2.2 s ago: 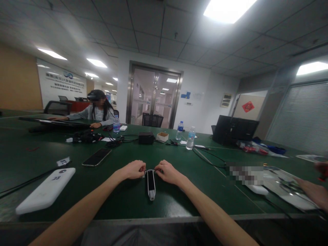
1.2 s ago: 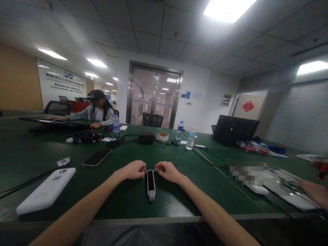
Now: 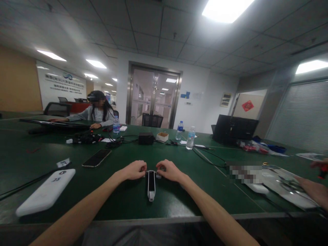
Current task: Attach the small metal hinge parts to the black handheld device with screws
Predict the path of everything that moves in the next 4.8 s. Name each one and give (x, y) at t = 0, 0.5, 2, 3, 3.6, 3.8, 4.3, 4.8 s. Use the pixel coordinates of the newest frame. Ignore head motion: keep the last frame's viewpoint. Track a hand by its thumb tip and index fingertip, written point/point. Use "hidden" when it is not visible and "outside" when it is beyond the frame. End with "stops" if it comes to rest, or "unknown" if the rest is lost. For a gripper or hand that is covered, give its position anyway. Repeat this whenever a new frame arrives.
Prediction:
right hand: (158, 171)/(156, 168) (168, 173)/(165, 173) (160, 173)/(156, 172) stops

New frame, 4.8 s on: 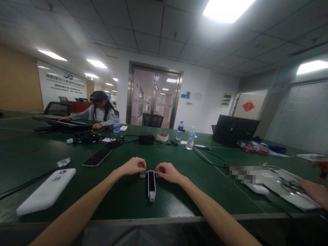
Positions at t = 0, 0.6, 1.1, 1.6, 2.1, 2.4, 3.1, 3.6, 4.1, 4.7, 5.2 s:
left hand: (146, 170)/(145, 170) (143, 172)/(146, 170) (145, 173)/(146, 171) (146, 174)/(147, 170) (145, 173)/(145, 171) (145, 172)/(144, 171) (141, 167)/(141, 167) (105, 151)/(102, 152) (98, 158)/(94, 155) (99, 158)/(94, 155) (88, 144)/(85, 143)
right hand: (158, 173)/(156, 172) (158, 173)/(155, 173) (151, 188)/(149, 172) (154, 206)/(143, 174) (160, 171)/(159, 170) (160, 172)/(158, 174) (157, 174)/(158, 174) (157, 173)/(158, 174) (157, 173)/(158, 175) (158, 173)/(158, 174) (170, 170)/(169, 168)

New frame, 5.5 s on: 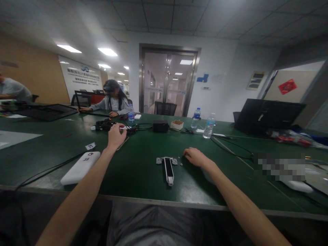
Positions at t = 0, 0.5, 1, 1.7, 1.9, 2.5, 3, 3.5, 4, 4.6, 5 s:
left hand: (125, 129)/(125, 127) (158, 154)/(159, 152) (160, 159)/(160, 159) (160, 159)/(160, 159) (160, 158)/(160, 159) (160, 159)/(160, 159) (160, 159)/(160, 159) (160, 159)/(160, 159) (160, 158)/(160, 159) (158, 154)/(159, 154) (163, 151)/(165, 151)
right hand: (188, 156)/(185, 156) (185, 155)/(182, 153) (181, 159)/(179, 158) (176, 160)/(174, 159) (176, 160)/(174, 159) (175, 158)/(173, 159) (174, 155)/(173, 157) (174, 153)/(174, 158) (178, 163)/(181, 161) (180, 162)/(179, 161) (179, 158)/(179, 159)

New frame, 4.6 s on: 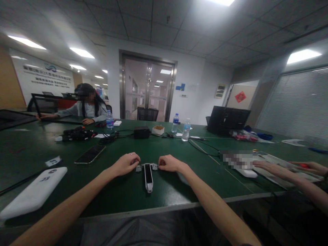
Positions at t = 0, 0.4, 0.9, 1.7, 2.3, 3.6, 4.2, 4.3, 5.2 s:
left hand: (138, 162)/(139, 162) (143, 159)/(145, 159) (149, 166)/(149, 162) (140, 167)/(139, 166) (142, 165)/(140, 167) (136, 162)/(138, 160) (138, 163)/(137, 163) (139, 163)/(138, 163) (141, 166)/(141, 165)
right hand: (160, 168)/(160, 167) (159, 164)/(159, 165) (149, 163)/(149, 165) (156, 164)/(155, 165) stops

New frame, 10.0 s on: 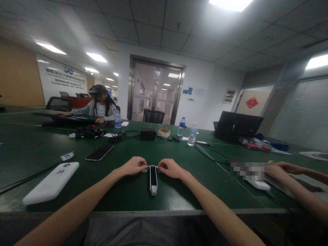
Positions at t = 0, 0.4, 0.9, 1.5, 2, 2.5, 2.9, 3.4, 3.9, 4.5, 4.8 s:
black and silver handheld device: (153, 180) (153, 180) (153, 180) (153, 180) (153, 180) (153, 180) (153, 180) (159, 176) (193, 157) (196, 156) (196, 156)
right hand: (160, 169)/(159, 169) (160, 169)/(159, 169) (160, 168)/(159, 169) (160, 169)/(159, 168) (160, 168)/(160, 169) (160, 169)/(160, 169) (156, 168)/(155, 166) (154, 170)/(150, 162) (192, 154)/(189, 153) (195, 153)/(194, 152) (196, 153)/(194, 152)

